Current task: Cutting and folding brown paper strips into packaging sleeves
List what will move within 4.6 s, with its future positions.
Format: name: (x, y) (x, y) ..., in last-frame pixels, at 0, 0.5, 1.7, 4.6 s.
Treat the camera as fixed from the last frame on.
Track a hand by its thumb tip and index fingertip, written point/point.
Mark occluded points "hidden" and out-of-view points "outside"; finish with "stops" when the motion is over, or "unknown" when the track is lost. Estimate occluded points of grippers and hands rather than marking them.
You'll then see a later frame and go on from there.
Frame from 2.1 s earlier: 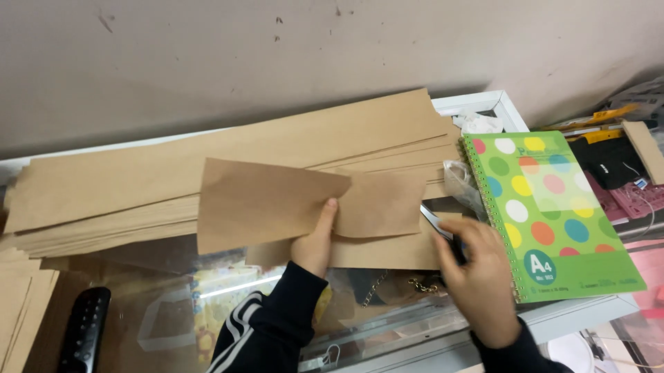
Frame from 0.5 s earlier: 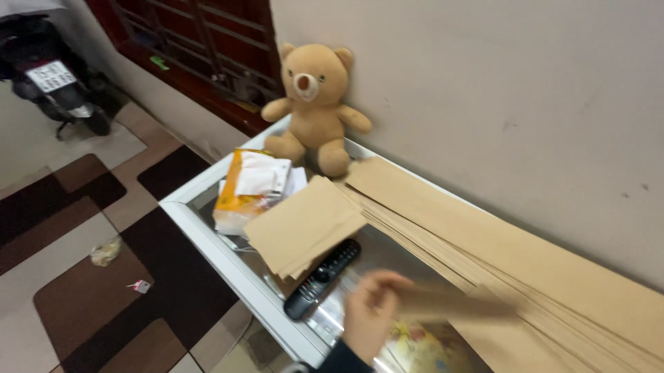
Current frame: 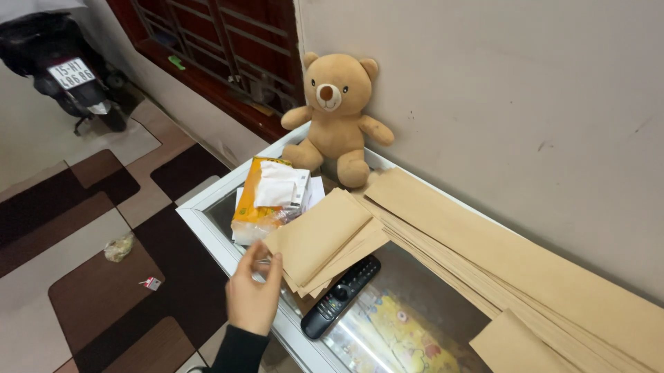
short brown paper strip: (519, 347) outside outside hidden
black remote control: (341, 296) (341, 296) (341, 296) (353, 271)
left hand: (277, 257)/(259, 241) (442, 351)/(460, 347) (472, 353)/(469, 349) (368, 288)/(359, 270)

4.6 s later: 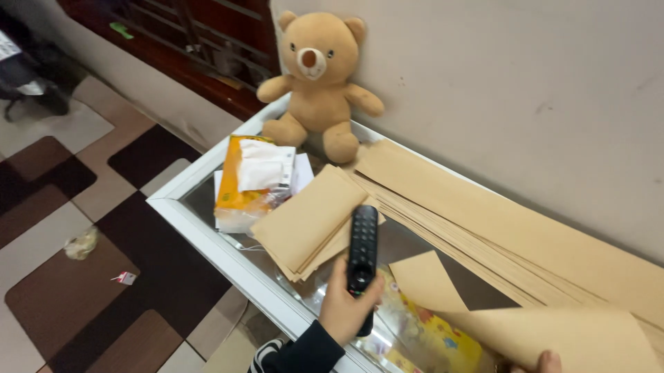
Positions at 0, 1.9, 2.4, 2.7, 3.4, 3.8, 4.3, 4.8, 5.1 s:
short brown paper strip: hidden hidden hidden (548, 344) (494, 351) (473, 355) outside outside outside
black remote control: (362, 264) (305, 255) (380, 272) (374, 272) (368, 280) stops
left hand: (381, 281)/(368, 262) (321, 256)/(319, 253) (387, 296)/(372, 261) (373, 289)/(367, 264) (443, 296)/(458, 295) (466, 339)/(469, 335) (478, 371)/outside outside (443, 365)/(431, 362)

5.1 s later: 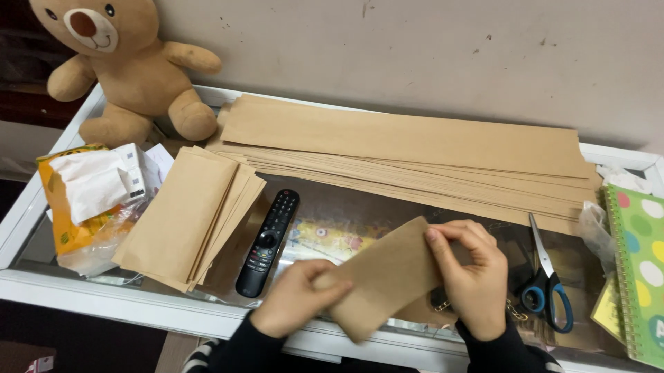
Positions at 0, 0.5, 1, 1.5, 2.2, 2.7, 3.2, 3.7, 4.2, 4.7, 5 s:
short brown paper strip: (382, 278) (385, 260) (400, 261) (400, 281) (403, 299) (404, 300) (443, 286) (415, 292) (406, 275) (427, 321) (394, 283)
left hand: (351, 286)/(343, 288) (316, 231)/(325, 230) (342, 226)/(336, 234) (385, 268)/(389, 254) (396, 281)/(391, 283) (396, 275)/(398, 272) (352, 271)/(350, 272) (380, 268)/(380, 261) (340, 249)/(342, 233) outside/(436, 327) (407, 328)/(407, 317)
right hand: (430, 233)/(428, 236) (456, 245)/(451, 250) (471, 258)/(464, 260) (410, 271)/(417, 250) (411, 270)/(407, 277) (406, 278)/(404, 275) (483, 257)/(480, 262) (444, 283)/(438, 272) (467, 290)/(458, 299) (494, 264)/(460, 294) (507, 241)/(485, 261)

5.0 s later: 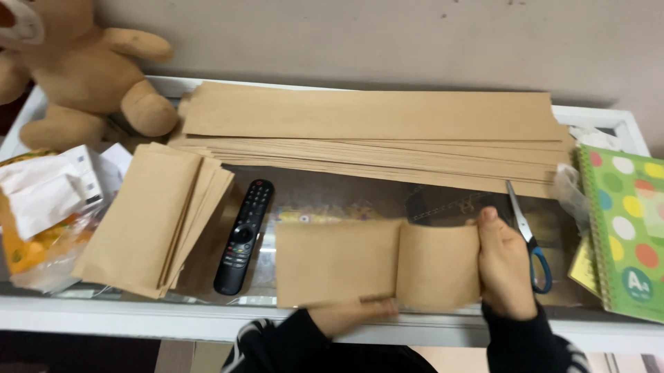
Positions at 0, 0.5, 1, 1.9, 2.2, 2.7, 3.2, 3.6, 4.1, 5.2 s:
short brown paper strip: (379, 265) (355, 202) (350, 197) (339, 194) (336, 193) (335, 194) (338, 197) stops
black and blue scissors: (528, 240) (520, 237) (528, 244) (449, 301) (388, 292) (376, 272) (372, 255) stops
left hand: (394, 309)/(394, 297) (358, 210)/(361, 240) (354, 208)/(359, 235) (351, 204)/(354, 210) (346, 203)/(351, 222) (348, 206)/(353, 229) (354, 212)/(355, 211) (355, 212)/(358, 218) (356, 212)/(354, 206) (354, 213)/(350, 202)
right hand: (488, 212)/(467, 233) (517, 255)/(529, 245) (511, 257)/(542, 248) (477, 313)/(450, 316) (407, 328)/(389, 297) (397, 298)/(371, 282) (386, 276)/(367, 282) (386, 276)/(370, 275) (378, 279)/(369, 277) (379, 286)/(369, 267)

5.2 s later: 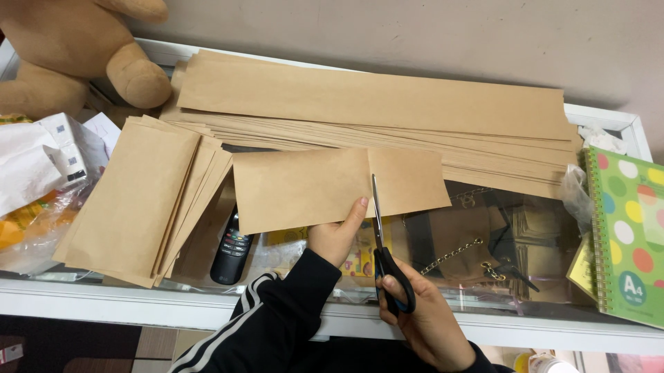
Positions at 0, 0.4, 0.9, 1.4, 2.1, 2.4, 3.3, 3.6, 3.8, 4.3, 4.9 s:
short brown paper strip: (344, 186) (342, 189) (340, 191) (349, 193) (349, 190) (349, 190) (347, 189) (347, 189) (347, 189) (345, 191) (372, 195)
black and blue scissors: (383, 253) (381, 255) (382, 256) (384, 243) (384, 244) (384, 243) (385, 245) (384, 239) (383, 239) (383, 239) (526, 234)
left hand: (362, 202)/(357, 191) (358, 202)/(353, 191) (355, 202)/(350, 193) (364, 210)/(356, 200) (365, 210)/(358, 200) (364, 209)/(359, 206) (362, 210)/(356, 203) (362, 210)/(357, 204) (362, 210)/(357, 203) (362, 210)/(355, 201) (414, 214)/(401, 250)
right hand: (385, 280)/(373, 259) (383, 283)/(371, 264) (385, 284)/(372, 267) (388, 267)/(379, 257) (387, 267)/(382, 267) (386, 267)/(381, 266) (386, 268)/(378, 258) (388, 262)/(383, 260) (386, 262)/(383, 263) (387, 261)/(381, 260) (523, 260)/(544, 235)

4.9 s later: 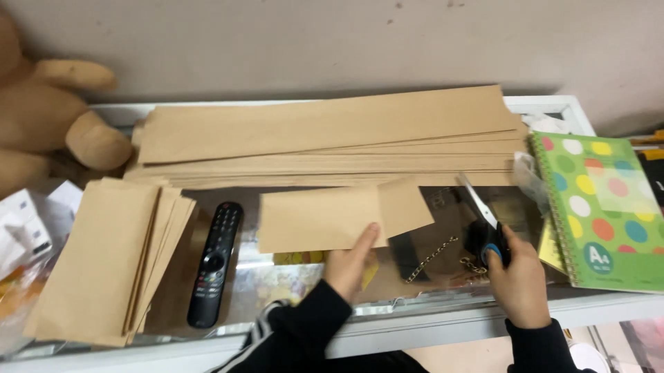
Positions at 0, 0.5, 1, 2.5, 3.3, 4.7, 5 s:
short brown paper strip: (332, 216) (403, 211) (410, 216) (99, 265) (99, 265) (99, 265) hidden
black and blue scissors: (487, 226) (492, 223) (495, 220) (502, 227) stops
black remote control: (215, 264) (215, 264) (215, 264) (215, 264) (216, 247) (241, 216) (241, 216)
left hand: (374, 226)/(367, 263) (491, 292)/(480, 272) (387, 198)/(380, 200) (212, 284)/(208, 263) (231, 284)/(216, 262) (318, 290)/(320, 274) (336, 253)/(329, 221)
right hand: (490, 251)/(504, 224) (501, 248)/(512, 225) (496, 237)/(503, 223) (382, 259)/(386, 233) (378, 259)/(383, 233) (316, 150)/(315, 150) (313, 143)/(320, 144)

